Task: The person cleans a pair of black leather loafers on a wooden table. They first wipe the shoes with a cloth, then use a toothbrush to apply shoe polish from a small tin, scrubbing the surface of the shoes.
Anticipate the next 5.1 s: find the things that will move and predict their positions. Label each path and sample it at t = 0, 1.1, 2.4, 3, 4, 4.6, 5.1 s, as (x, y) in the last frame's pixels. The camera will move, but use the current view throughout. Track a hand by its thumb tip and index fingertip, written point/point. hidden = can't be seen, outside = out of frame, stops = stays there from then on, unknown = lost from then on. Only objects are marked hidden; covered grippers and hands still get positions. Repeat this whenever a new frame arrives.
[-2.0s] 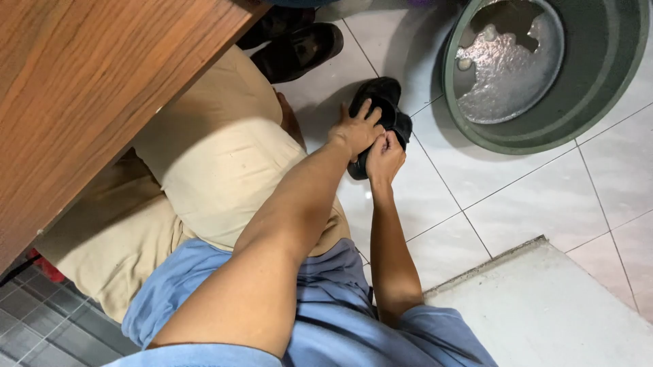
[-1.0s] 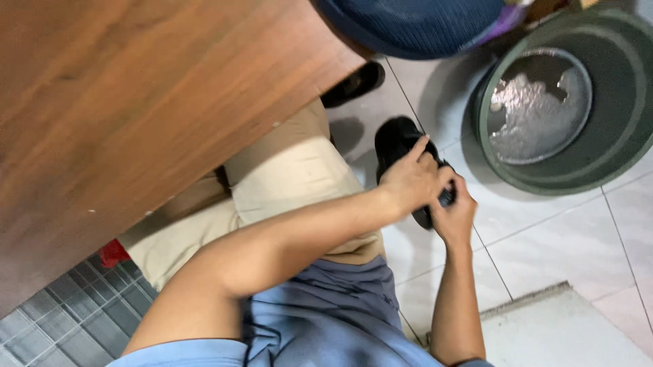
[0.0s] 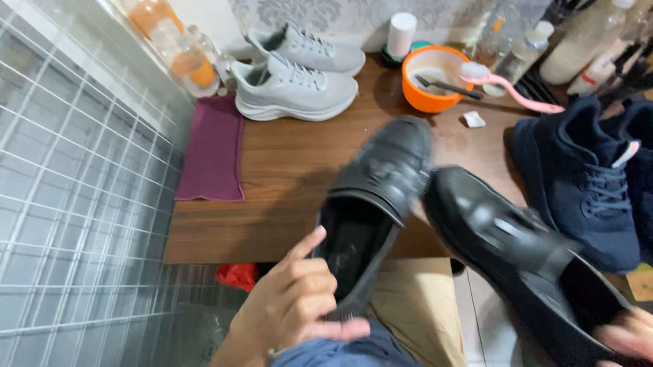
black leather tassel loafer: (375, 204) (320, 170) (371, 227) (371, 234) (405, 216) (411, 188) (413, 196)
black leather tassel loafer: (531, 260) (484, 194) (233, 121) (217, 158) (228, 156) stops
small olive green cloth: hidden hidden hidden hidden hidden (515, 48) (521, 29)
left hand: (372, 332)/(327, 307) (267, 210)/(259, 201) (363, 209)/(384, 197) (361, 209)/(380, 201) (418, 197)/(403, 197) (413, 181)/(403, 190) (413, 182)/(402, 193)
right hand: (559, 341)/(581, 329) (483, 226)/(528, 215) (225, 115)/(246, 114) (206, 144)/(218, 145) (514, 7)/(509, 20) (533, 46)/(514, 34) (518, 34)/(482, 24)

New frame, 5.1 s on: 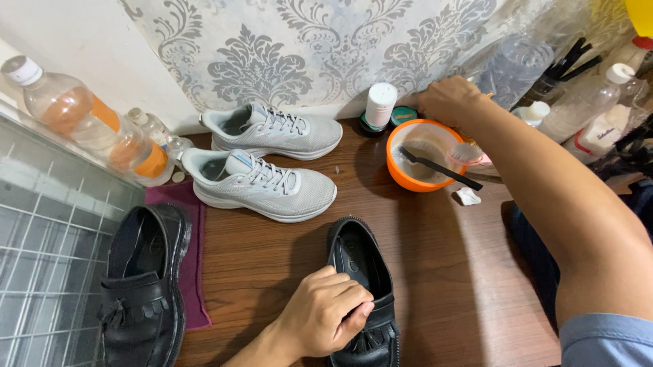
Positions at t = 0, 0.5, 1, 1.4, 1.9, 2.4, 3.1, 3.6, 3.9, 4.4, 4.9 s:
small olive green cloth: (430, 99) (432, 83) (434, 80) (436, 82) (442, 75) (445, 82) (453, 71) (448, 80) stops
right hand: (429, 104)/(395, 94) (430, 80)/(419, 88) (432, 79)/(430, 81) (437, 81)/(426, 72) (456, 69)/(426, 78) (459, 74)/(426, 87) (446, 84)/(435, 78) (456, 81)/(442, 77) (470, 71)/(444, 75) (457, 78)/(443, 74) (457, 75)/(441, 80)

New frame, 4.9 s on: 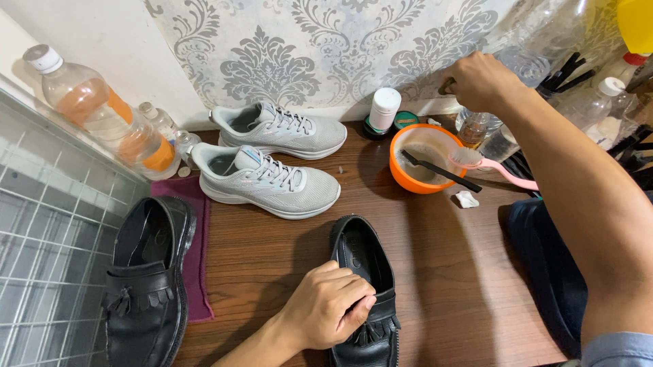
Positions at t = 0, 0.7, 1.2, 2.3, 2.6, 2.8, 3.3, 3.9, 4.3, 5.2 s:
small olive green cloth: (447, 87) (443, 93) (442, 94) hidden hidden hidden (433, 156) (420, 224) (354, 250) (338, 260)
shoe polish tin with teal lid: (406, 120) (406, 120) (406, 120) (400, 119) (411, 107) (420, 95) (406, 167) (400, 238) stops
left hand: (373, 297)/(363, 302) (373, 297)/(364, 302) (374, 297)/(366, 302) (370, 296)/(361, 302) (369, 297)/(359, 302) (369, 297)/(358, 303) (361, 296)/(350, 304) (335, 264)/(341, 260) (333, 260)/(332, 221) (332, 250)/(331, 243)
right hand: (459, 83)/(443, 87) (463, 89)/(456, 98) (463, 94)/(451, 96) (391, 135)/(415, 114) (399, 117)/(436, 118) (411, 95)/(448, 103) (411, 183)/(414, 167) (409, 240)/(402, 212) (348, 266)/(336, 235) (352, 258)/(341, 252)

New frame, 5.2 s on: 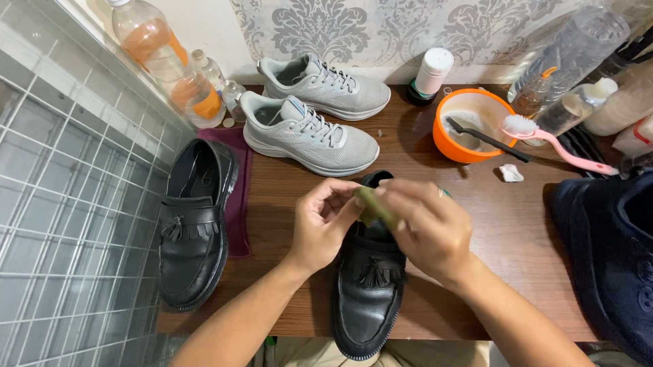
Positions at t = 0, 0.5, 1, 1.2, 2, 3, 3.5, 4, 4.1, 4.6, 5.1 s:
small olive green cloth: (375, 207) (370, 202) (367, 210) (366, 210) (471, 270) (432, 279) outside outside outside (375, 208) (376, 204)
left hand: (370, 197)/(369, 191) (366, 205)/(366, 191) (363, 201)/(367, 191) (361, 201)/(364, 190) (385, 229)/(385, 231) (404, 235)/(387, 249) (397, 239)/(374, 252) (389, 235)/(392, 236) (379, 234)/(388, 217) (376, 205)/(370, 198) (379, 213)/(374, 199)
right hand: (390, 206)/(380, 199) (376, 216)/(374, 197) (376, 218)/(377, 209) (374, 221)/(374, 211) (473, 278)/(466, 263) (436, 279)/(433, 266) outside/(476, 362) outside (410, 304)/(418, 310) (380, 209)/(380, 194) (394, 208)/(392, 203)

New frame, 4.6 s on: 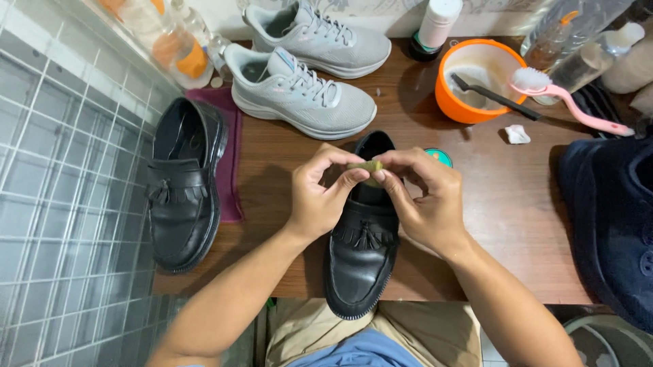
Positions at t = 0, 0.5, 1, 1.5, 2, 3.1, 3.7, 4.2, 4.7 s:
small olive green cloth: (367, 170) (369, 165) (373, 167) (291, 146) (294, 142) (276, 161) (301, 136) stops
plastic bottle of milky liquid: (649, 55) (649, 55) (649, 55) (649, 55) (649, 55) outside outside outside outside
left hand: (369, 167)/(363, 160) (372, 175)/(367, 161) (365, 166)/(363, 162) (283, 149)/(277, 131) (285, 143)/(283, 127) (272, 161)/(261, 147) (291, 137)/(282, 122) (295, 135)/(289, 124) (291, 135)/(288, 126)
right hand: (373, 171)/(374, 155) (387, 169)/(385, 164) (386, 177)/(393, 158) (450, 147)/(449, 131) outside outside outside (610, 57)/(625, 38) (458, 119)/(477, 109)

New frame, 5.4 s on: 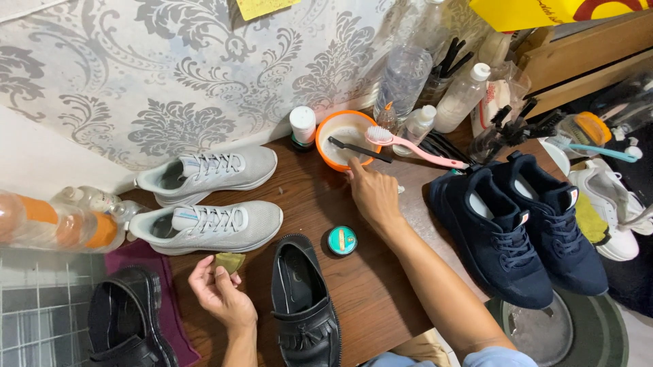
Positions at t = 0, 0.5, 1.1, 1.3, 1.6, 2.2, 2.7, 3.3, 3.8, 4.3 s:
small olive green cloth: (229, 262) (228, 261) (227, 261) (224, 261) (308, 270) (402, 209) (404, 189) stops
orange plastic bowl: (348, 141) (346, 129) stops
navy blue sneaker: (492, 236) (492, 236) (492, 236) (492, 236) (492, 236) (492, 236) (492, 236) (492, 236) (497, 234) (445, 310)
left hand: (219, 269)/(212, 260) (219, 270)/(212, 260) (217, 270)/(210, 260) (218, 272)/(205, 262) (306, 280)/(289, 264) (305, 287)/(304, 288) (265, 299)/(259, 290) (248, 297)/(243, 287) (235, 314)/(244, 282) (244, 310)/(251, 282)
right hand: (350, 174)/(356, 166) (348, 162)/(355, 157) (358, 181)/(362, 171) (386, 198)/(389, 198) (364, 268)/(361, 241) (399, 219)/(398, 208) (415, 196)/(413, 182) (456, 209)/(458, 199) (477, 231)/(505, 229) (423, 316)/(449, 318)

